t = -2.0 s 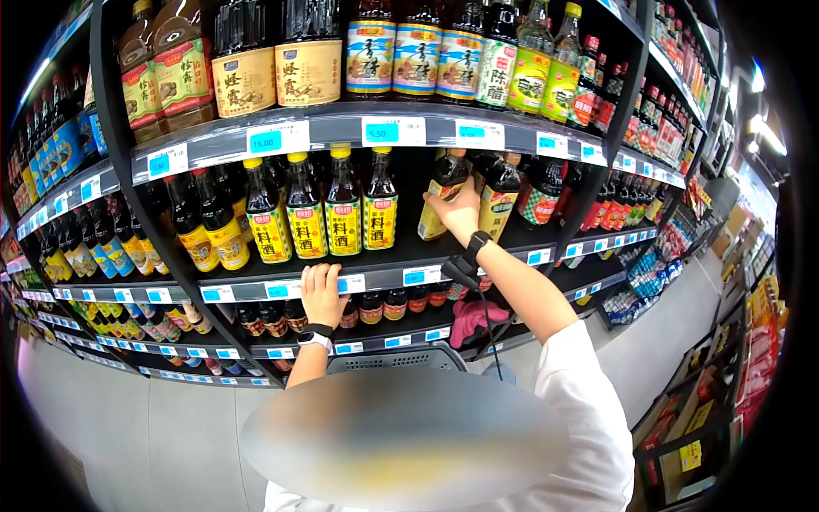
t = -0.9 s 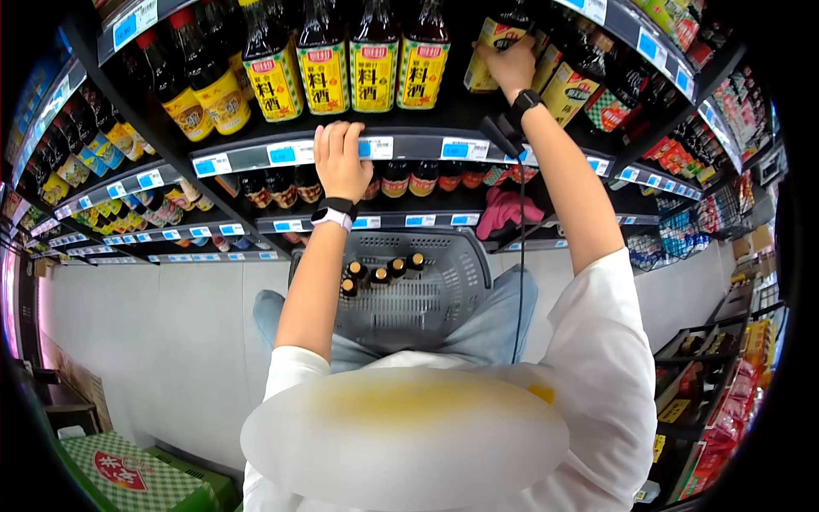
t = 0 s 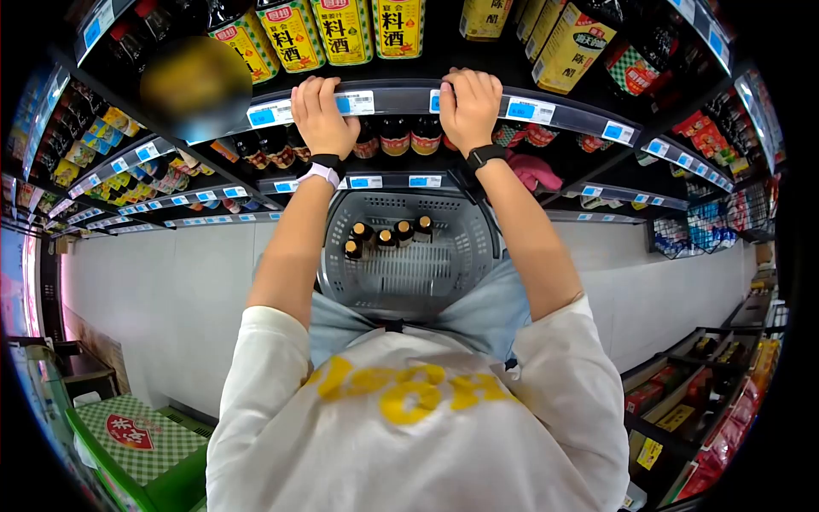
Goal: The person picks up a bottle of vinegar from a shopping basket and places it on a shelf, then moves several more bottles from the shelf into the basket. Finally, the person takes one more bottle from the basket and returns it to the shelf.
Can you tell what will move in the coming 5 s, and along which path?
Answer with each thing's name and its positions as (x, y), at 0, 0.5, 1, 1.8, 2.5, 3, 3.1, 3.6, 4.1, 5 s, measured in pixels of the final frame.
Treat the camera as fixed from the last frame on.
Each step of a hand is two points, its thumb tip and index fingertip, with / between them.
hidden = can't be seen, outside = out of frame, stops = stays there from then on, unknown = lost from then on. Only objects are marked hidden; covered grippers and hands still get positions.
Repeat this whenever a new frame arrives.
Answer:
dark vinegar bottle with yellow label and gold cap: (485, 13) (485, 13) (485, 13) (485, 13) (485, 13) outside outside outside (492, 47) (639, 61)
right hand: (445, 81)/(448, 80) (453, 88)/(451, 81) (455, 90)/(454, 81) (454, 90)/(452, 79) (453, 90)/(453, 79) (479, 1)/outside outside outside (466, 73)/outside (632, 48)/(676, 48)

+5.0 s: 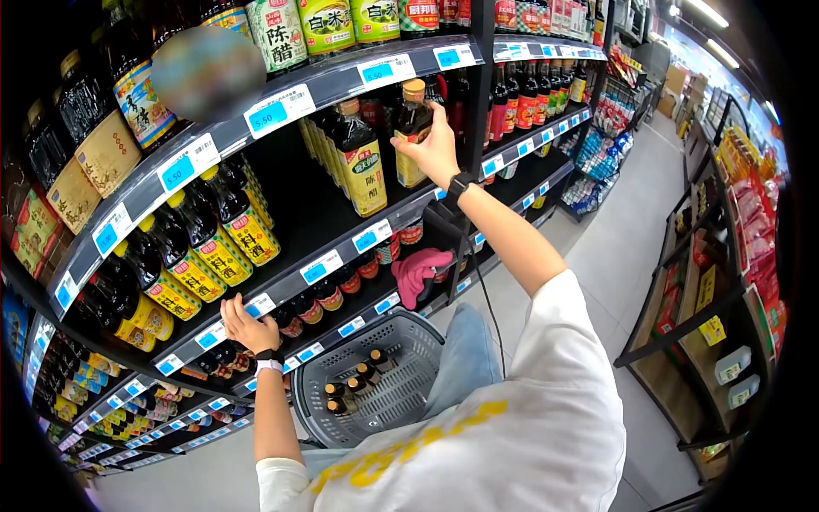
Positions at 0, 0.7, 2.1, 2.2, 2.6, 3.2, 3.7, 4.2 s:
dark vinegar bottle with yellow label and gold cap: (411, 136) (395, 137) (391, 141) (392, 142) stops
left hand: (258, 314)/(236, 291) (258, 316)/(237, 292) (258, 312)/(235, 290) (260, 310)/(235, 287) (260, 310)/(237, 289) (323, 387)/(317, 384) (337, 407)/(335, 407) (344, 400)/(332, 402)
right hand: (395, 136)/(425, 98) (379, 138)/(407, 99) (390, 191)/(407, 168) (390, 190)/(406, 166) (438, 278)/(453, 259) (459, 316)/(483, 310) stops

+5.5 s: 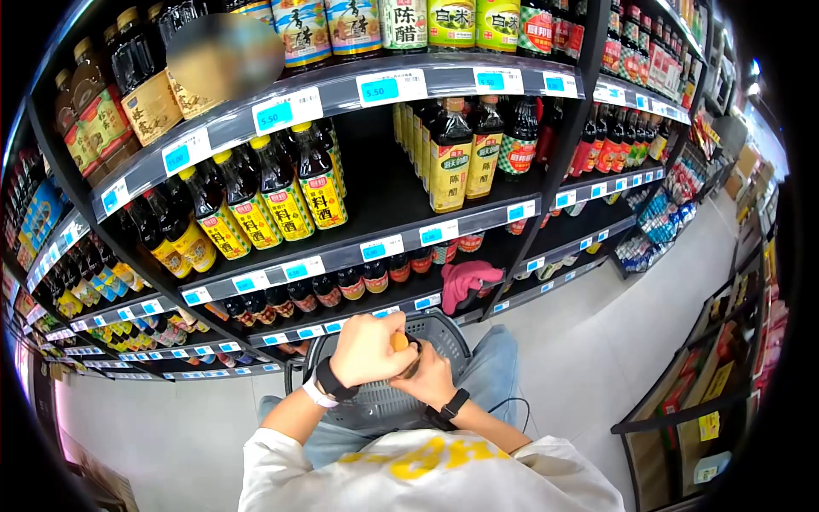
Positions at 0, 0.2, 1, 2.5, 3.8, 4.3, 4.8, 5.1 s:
dark vinegar bottle with yellow label and gold cap: (406, 356) (423, 351) (532, 172) (490, 150) (464, 140) (454, 134) (450, 127) (449, 129)
left hand: (411, 345)/(393, 338) (427, 353)/(419, 339) (326, 267)/(315, 240) (322, 265)/(315, 241) stops
right hand: (389, 376)/(411, 340) (392, 378)/(415, 340) (505, 174)/(538, 163) (475, 157)/(510, 145) (458, 168)/(473, 139) (461, 153)/(463, 130) (458, 148)/(460, 129) (450, 151)/(458, 136)

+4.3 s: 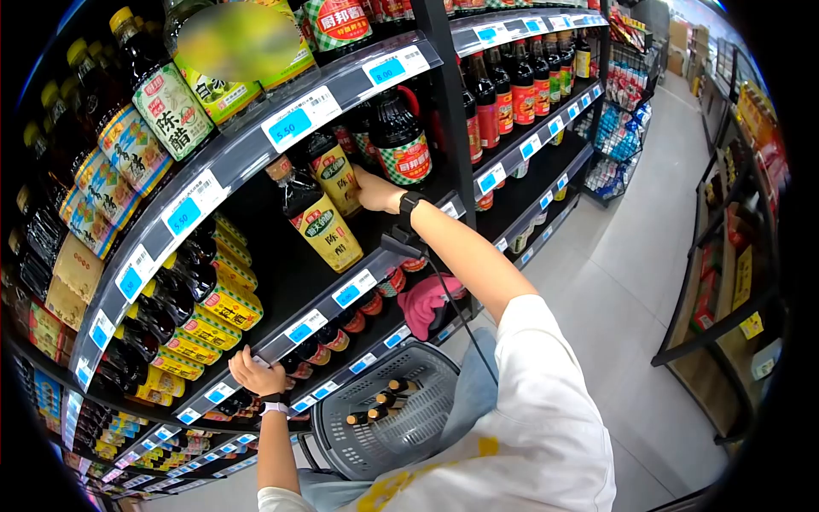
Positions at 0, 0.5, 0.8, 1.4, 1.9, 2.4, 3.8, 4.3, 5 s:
left hand: (263, 358)/(243, 344) (263, 356)/(244, 344) (264, 355)/(244, 344) (263, 355)/(244, 344) (265, 356)/(244, 343) (268, 355)/(245, 342) (265, 373)/(239, 358) (279, 389)/(267, 381) (357, 420)/(349, 412)
right hand: (348, 189)/(343, 161) (345, 183)/(340, 160) (339, 189)/(342, 168) (345, 185)/(354, 169) (355, 205)/(342, 198) (371, 223)/(365, 218) (384, 209)/(375, 202) (377, 221)/(370, 214) (377, 225)/(374, 220)

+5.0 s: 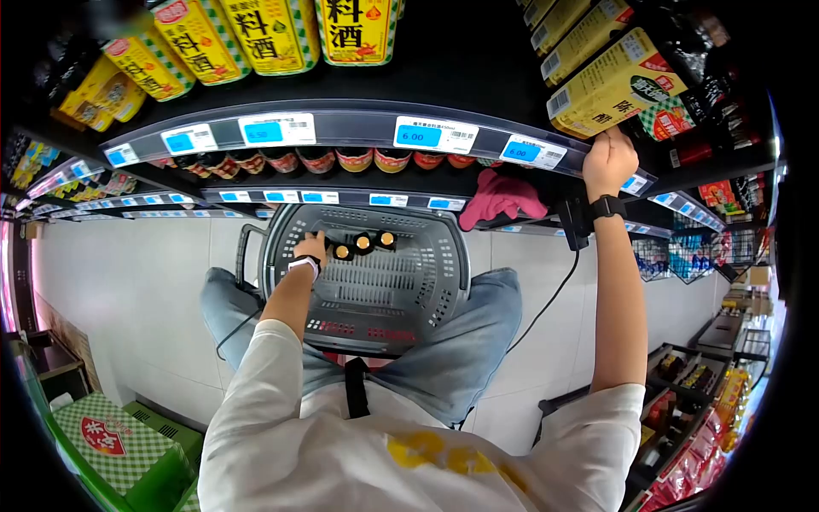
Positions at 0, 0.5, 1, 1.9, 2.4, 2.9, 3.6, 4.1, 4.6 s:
dark vinegar bottle with yellow label and gold cap: (322, 246) (318, 244) (318, 245) (323, 308) (349, 351) (353, 351) (399, 385) (692, 281) (666, 111)
left hand: (322, 250)/(318, 234) (324, 246)/(308, 237) (325, 246)/(310, 233) (327, 306)/(314, 306) (343, 356)/(328, 356) (335, 362)/(322, 364) (380, 460)/(348, 439) (449, 160)/(477, 92) (462, 144)/(459, 97)
right hand: (602, 126)/(599, 115) (608, 129)/(604, 121) (609, 126)/(606, 116) (607, 114)/(607, 100) (611, 143)/(624, 128) (380, 375)/(367, 331) (410, 360)/(455, 350) (664, 238)/(723, 239) (624, 110)/(668, 100)

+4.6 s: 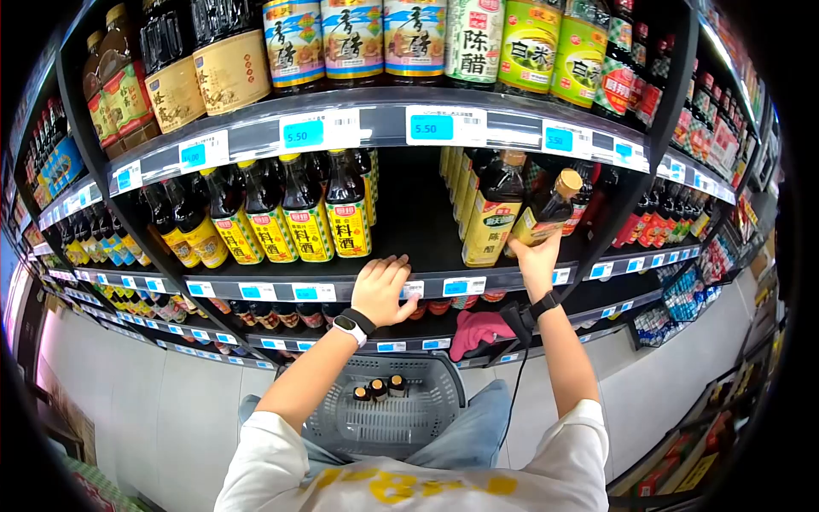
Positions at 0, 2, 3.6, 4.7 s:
dark vinegar bottle with yellow label and gold cap: (543, 215) (528, 202) (532, 209) (525, 213)
right hand: (511, 233)/(542, 206) (505, 220)/(530, 198) (563, 187)/(535, 189) (511, 217)/(508, 202)

